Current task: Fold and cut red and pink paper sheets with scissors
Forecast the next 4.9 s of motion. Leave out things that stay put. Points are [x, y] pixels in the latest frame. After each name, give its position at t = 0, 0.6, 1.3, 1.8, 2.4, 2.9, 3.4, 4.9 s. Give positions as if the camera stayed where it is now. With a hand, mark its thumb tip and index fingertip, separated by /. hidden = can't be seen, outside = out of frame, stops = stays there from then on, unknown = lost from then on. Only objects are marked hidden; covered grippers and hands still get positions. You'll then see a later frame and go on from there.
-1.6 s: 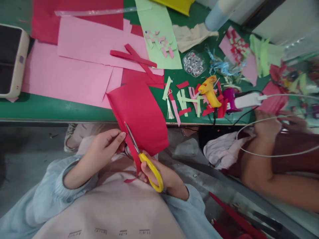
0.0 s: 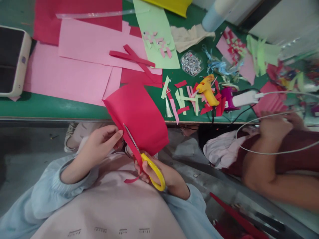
yellow and red scissors: [144, 159] [144, 158] [142, 158] [143, 157] [142, 157] [139, 157] [138, 158] [139, 155]
left hand: [124, 132]/[119, 143] [124, 133]/[119, 144] [123, 133]/[117, 145] [124, 135]/[118, 147] [123, 135]/[118, 148] [121, 129]/[115, 142] [116, 125]/[111, 138] [116, 128]/[112, 143]
right hand: [141, 160]/[137, 163] [142, 162]/[138, 165] [143, 151]/[137, 162] [140, 158]/[133, 161] [139, 160]/[133, 161] [140, 147]/[134, 159] [134, 160]/[131, 155] [138, 155]/[133, 165]

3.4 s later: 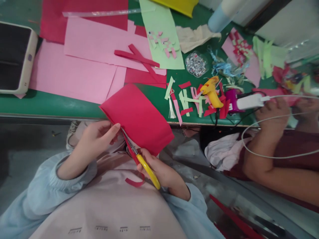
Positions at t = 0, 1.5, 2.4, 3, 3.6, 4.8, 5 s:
left hand: [119, 125]/[114, 137] [120, 128]/[115, 142] [121, 129]/[116, 142] [121, 130]/[116, 143] [121, 130]/[115, 145] [121, 130]/[114, 144] [118, 129]/[112, 142]
right hand: [136, 160]/[133, 155] [141, 156]/[135, 165] [139, 158]/[138, 164] [138, 156]/[138, 159] [144, 148]/[138, 158] stops

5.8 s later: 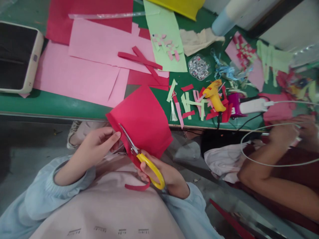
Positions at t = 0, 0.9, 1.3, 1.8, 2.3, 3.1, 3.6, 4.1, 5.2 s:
red paper sheet: [142, 120] [143, 121] [143, 121] [142, 121] [143, 122] [144, 123] [144, 123] [144, 123] [146, 125]
right hand: [142, 156]/[139, 161] [141, 159]/[138, 161] [143, 150]/[136, 159] [140, 160]/[137, 158] [137, 163]/[134, 158] [136, 161]/[133, 158] [143, 150]/[136, 159] [139, 157]/[135, 159] [136, 163]/[137, 162]

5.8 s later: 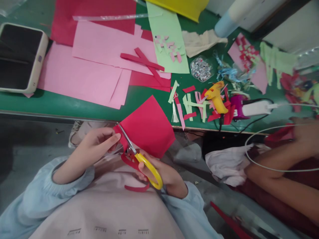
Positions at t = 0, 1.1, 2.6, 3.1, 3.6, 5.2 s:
yellow and red scissors: [140, 158] [140, 158] [139, 158] hidden hidden [181, 83]
red paper sheet: [148, 126] [149, 128] [151, 131] [148, 115] [136, 83] [132, 102]
long red paper strip: [128, 162] [129, 164] [130, 165] [132, 153] [126, 116] [124, 43]
left hand: [121, 134]/[110, 150] [124, 137]/[113, 151] [119, 134]/[112, 149] [111, 113]/[104, 130] [92, 54]/[88, 74] [109, 65]/[113, 68]
right hand: [140, 152]/[134, 157] [136, 162]/[131, 159] [137, 159]/[134, 161] unknown

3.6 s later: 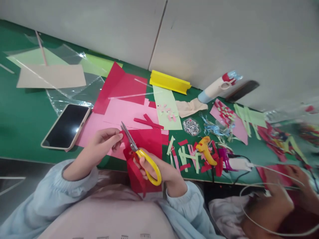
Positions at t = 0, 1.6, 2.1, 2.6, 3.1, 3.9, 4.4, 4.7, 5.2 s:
yellow and red scissors: hidden [176, 156] [185, 170] [182, 162] [180, 164] [187, 195] [187, 195] [178, 169] [182, 162]
red paper sheet: [146, 151] [141, 162] [141, 163] [140, 164] [130, 165] [125, 165] [132, 152] stops
long red paper strip: [134, 166] [139, 111] stops
left hand: [122, 135]/[117, 147] [129, 137]/[131, 135] [125, 171]/[140, 166] [123, 172]/[132, 167] [112, 166]/[117, 163] [95, 170]/[92, 173] [113, 174]/[114, 175] [107, 184]/[106, 185] [107, 185]/[108, 183]

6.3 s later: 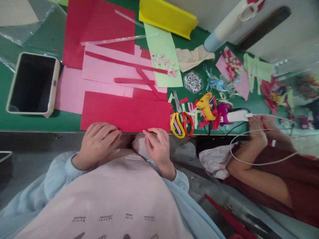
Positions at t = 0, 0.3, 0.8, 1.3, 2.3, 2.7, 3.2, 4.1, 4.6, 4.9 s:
left hand: [118, 136]/[119, 134] [117, 136]/[120, 135] [117, 137]/[119, 135] [119, 137]/[121, 135] [108, 148]/[106, 149] [95, 151]/[88, 156] [91, 150]/[87, 154] [100, 143]/[98, 127] [101, 141]/[98, 124] [100, 141]/[98, 124]
right hand: [148, 137]/[142, 131] [148, 138]/[142, 132] [148, 137]/[143, 132] [148, 138]/[143, 132] [163, 133]/[158, 130] [130, 133]/[127, 128] [114, 135]/[113, 130] [113, 126]/[116, 129] [116, 125]/[118, 128] [115, 125]/[119, 128]

